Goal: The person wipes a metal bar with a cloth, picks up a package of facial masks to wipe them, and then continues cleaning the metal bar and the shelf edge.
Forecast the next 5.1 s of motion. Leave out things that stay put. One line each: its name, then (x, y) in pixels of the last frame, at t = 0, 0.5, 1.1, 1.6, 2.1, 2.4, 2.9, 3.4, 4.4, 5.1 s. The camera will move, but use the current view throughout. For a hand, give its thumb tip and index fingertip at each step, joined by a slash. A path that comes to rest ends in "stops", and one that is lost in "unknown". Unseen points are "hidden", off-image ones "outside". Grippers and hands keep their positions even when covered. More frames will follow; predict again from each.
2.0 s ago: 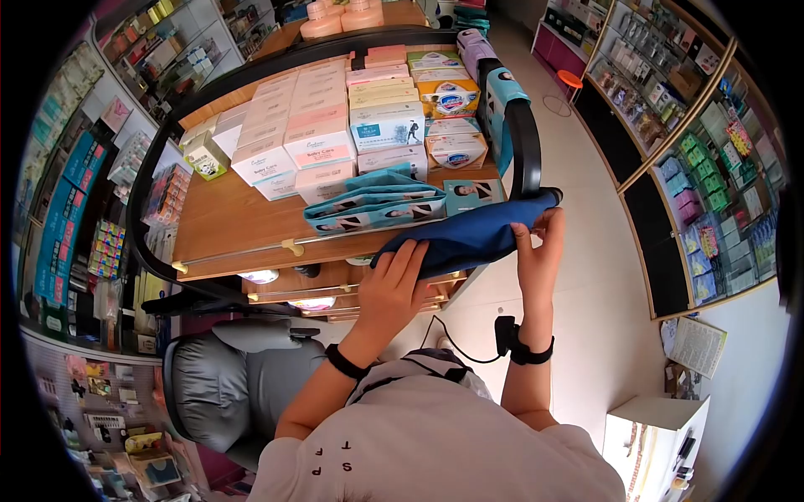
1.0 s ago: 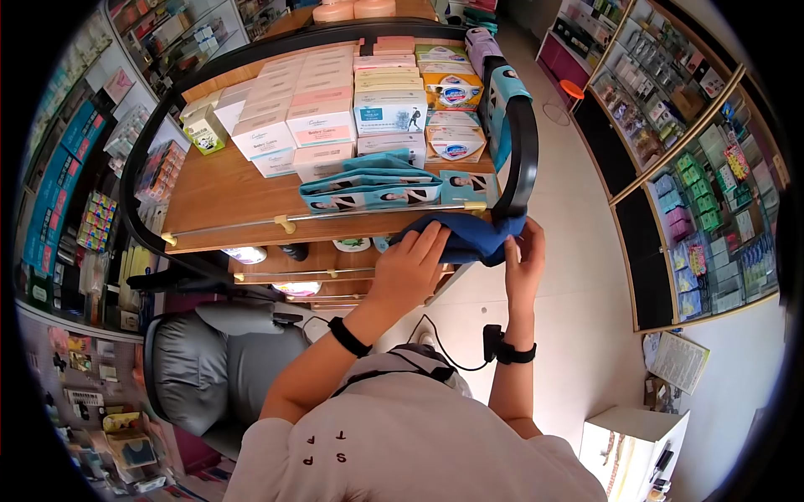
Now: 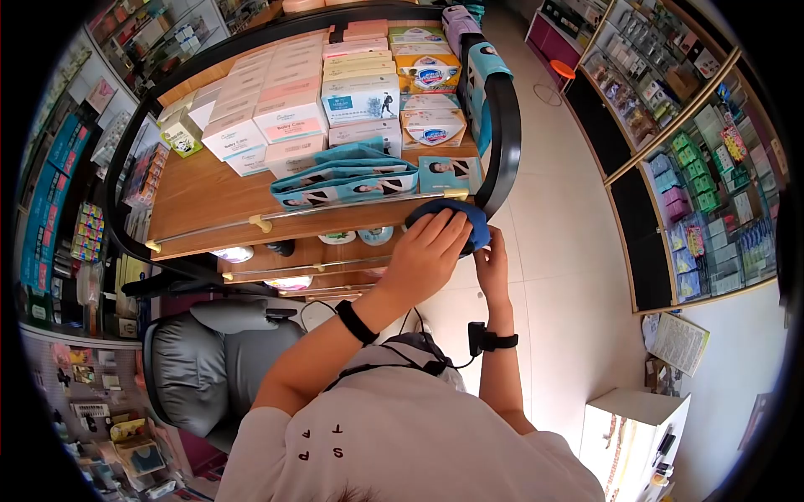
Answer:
dark blue cloth: (457, 218) (426, 222) (305, 241) (247, 252) (372, 232) (382, 230) (282, 246) (237, 253) (403, 230) (277, 246)
left hand: (453, 246)/(466, 221) (378, 253)/(384, 220) (273, 270)/(269, 241) (224, 276)/(215, 249) (337, 258)/(339, 228) (360, 255)/(364, 228) (259, 267)/(256, 249) (220, 275)/(207, 253) (385, 252)/(385, 218) (260, 269)/(249, 242)
right hand: (473, 241)/(481, 223) (494, 205)/(513, 197) (365, 239)/(359, 225) (300, 250)/(283, 235) (447, 233)/(449, 211) (444, 239)/(429, 215) (338, 243)/(325, 221) (274, 245)/(263, 233) (447, 239)/(441, 210) (320, 251)/(302, 227)

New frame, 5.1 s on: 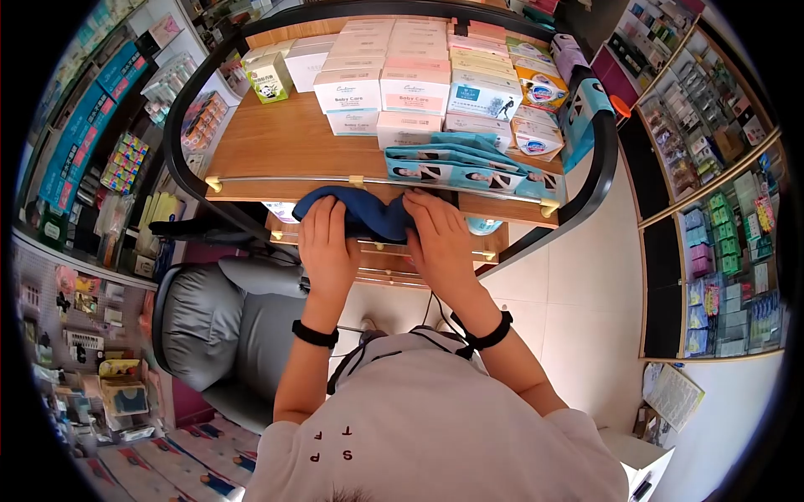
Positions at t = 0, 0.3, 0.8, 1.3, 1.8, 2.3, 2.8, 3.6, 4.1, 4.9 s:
dark blue cloth: (371, 212) (413, 217) (466, 218) (354, 212) (328, 209) (261, 204) (234, 205) (327, 211) (355, 214) (487, 223)
left hand: (340, 232)/(340, 201) (384, 234)/(386, 205) (439, 239)/(450, 211) (326, 228)/(326, 201) (310, 220)/(311, 198) (249, 220)/(248, 199) (224, 219)/(221, 197) (309, 224)/(309, 203) (339, 227)/(339, 211) (468, 239)/(483, 223)
right hand: (416, 227)/(409, 199) (458, 235)/(456, 208) (510, 230)/(509, 207) (406, 220)/(393, 203) (367, 223)/(350, 206) (297, 215)/(281, 194) (253, 211)/(240, 192) (370, 226)/(355, 204) (404, 225)/(381, 207) (525, 236)/(518, 219)

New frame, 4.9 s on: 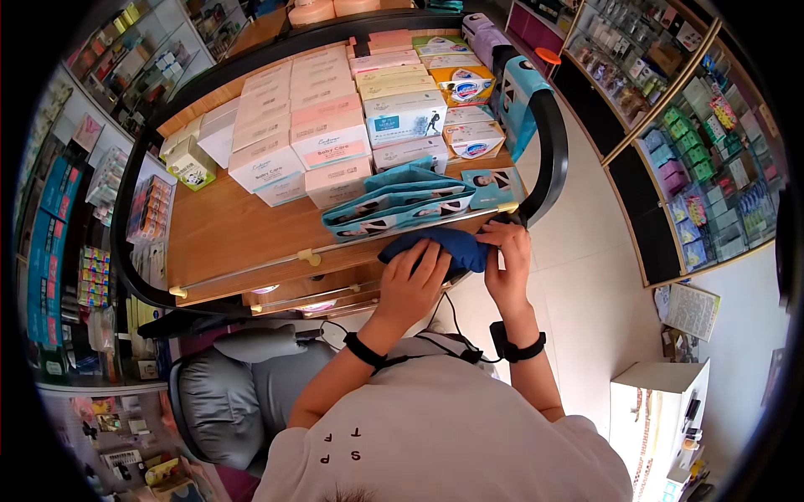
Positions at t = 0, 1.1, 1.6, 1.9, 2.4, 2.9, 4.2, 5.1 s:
dark blue cloth: (450, 246) (425, 256) (471, 243) (429, 254) (473, 237) (431, 254) (386, 267) (399, 265)
left hand: (435, 268)/(445, 248) (421, 281)/(454, 256) (468, 267)/(492, 242) (427, 276)/(452, 252) (466, 266)/(492, 237) (429, 271)/(454, 249) (383, 286)/(410, 257) (400, 280)/(414, 247)
right hand: (492, 245)/(479, 234) (468, 250)/(467, 243) (514, 243)/(516, 228) (479, 256)/(475, 243) (519, 226)/(525, 210) (487, 272)/(486, 260) (434, 268)/(431, 247) outside

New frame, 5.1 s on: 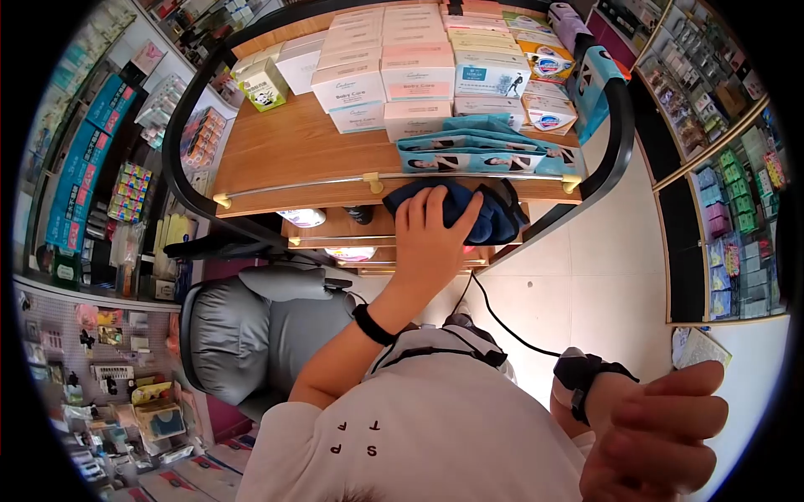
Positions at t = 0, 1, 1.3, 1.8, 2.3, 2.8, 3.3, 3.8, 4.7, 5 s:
dark blue cloth: (460, 210) (424, 217) (346, 214) (263, 219) (221, 225) (249, 231) (233, 235) (273, 246) (395, 234) (377, 237)
left hand: (457, 226)/(479, 194) (392, 236)/(388, 204) (320, 233)/(311, 204) (251, 235)/(238, 211) (212, 247)/(199, 221) (253, 247)/(241, 227) (238, 249)/(223, 227) (272, 263)/(264, 244) (372, 253)/(374, 229) (344, 247)/(354, 231)
right hand: (540, 491)/outside (493, 217)/(488, 191) (423, 213)/(411, 204) (314, 206)/(302, 190) (226, 224)/(217, 190) (243, 225)/(225, 224) (246, 242)/(241, 218) (282, 246)/(280, 229) (423, 249)/(417, 219) (399, 248)/(394, 226)

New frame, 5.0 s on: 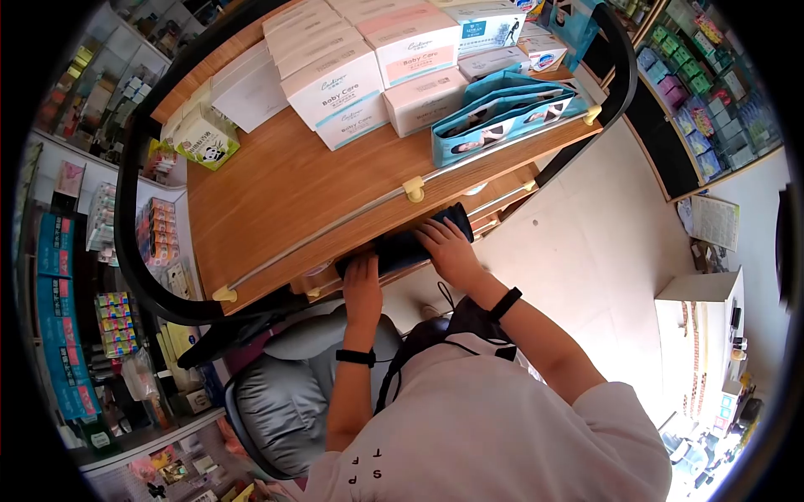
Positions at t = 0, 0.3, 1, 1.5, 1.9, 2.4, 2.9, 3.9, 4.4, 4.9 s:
dark blue cloth: (402, 248) (345, 278) (438, 234) (495, 200) (461, 216) (495, 201) (421, 239) (385, 254) (387, 244) (368, 269)
left hand: (369, 274)/(373, 253) (323, 305)/(323, 276) (416, 260)/(413, 231) (481, 221)/(480, 197) (438, 237)/(433, 214) (486, 212)/(481, 197) (401, 269)/(399, 243) (370, 288)/(360, 264) (393, 268)/(379, 254) (357, 303)/(345, 281)
right hand: (432, 249)/(417, 229) (373, 276)/(354, 258) (464, 227)/(452, 212) (515, 196)/(508, 182) (485, 210)/(474, 199) (511, 194)/(507, 185) (445, 233)/(436, 221) (409, 251)/(405, 232) (399, 247)/(393, 230) (388, 256)/(389, 247)

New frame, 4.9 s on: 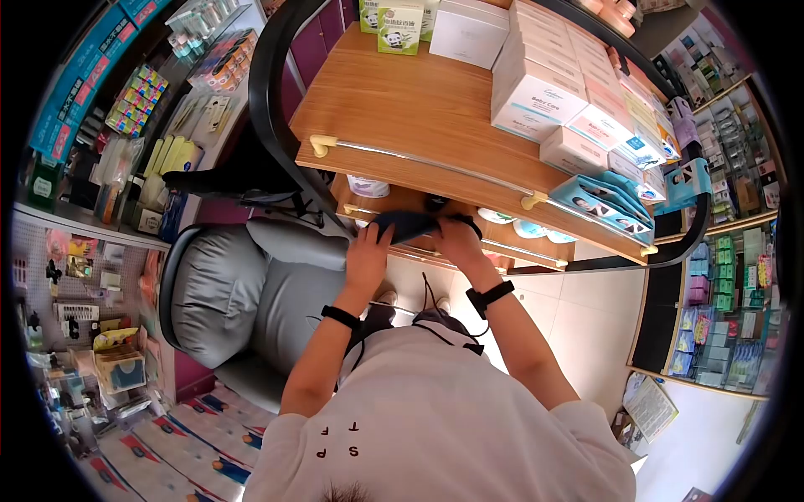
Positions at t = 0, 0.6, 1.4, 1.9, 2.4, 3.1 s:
dark blue cloth: (411, 226) (381, 214) (382, 211) (436, 221) (489, 237) (552, 267)
left hand: (381, 245)/(389, 220) (368, 242)/(369, 217) (363, 227)/(367, 203) (413, 239)/(421, 224) (457, 256)/(469, 241) (527, 273)/(542, 260)
right hand: (433, 229)/(437, 224) (391, 231)/(400, 200) (392, 219)/(396, 213) (450, 235)/(452, 222) (511, 253)/(515, 238) (559, 292)/(565, 280)

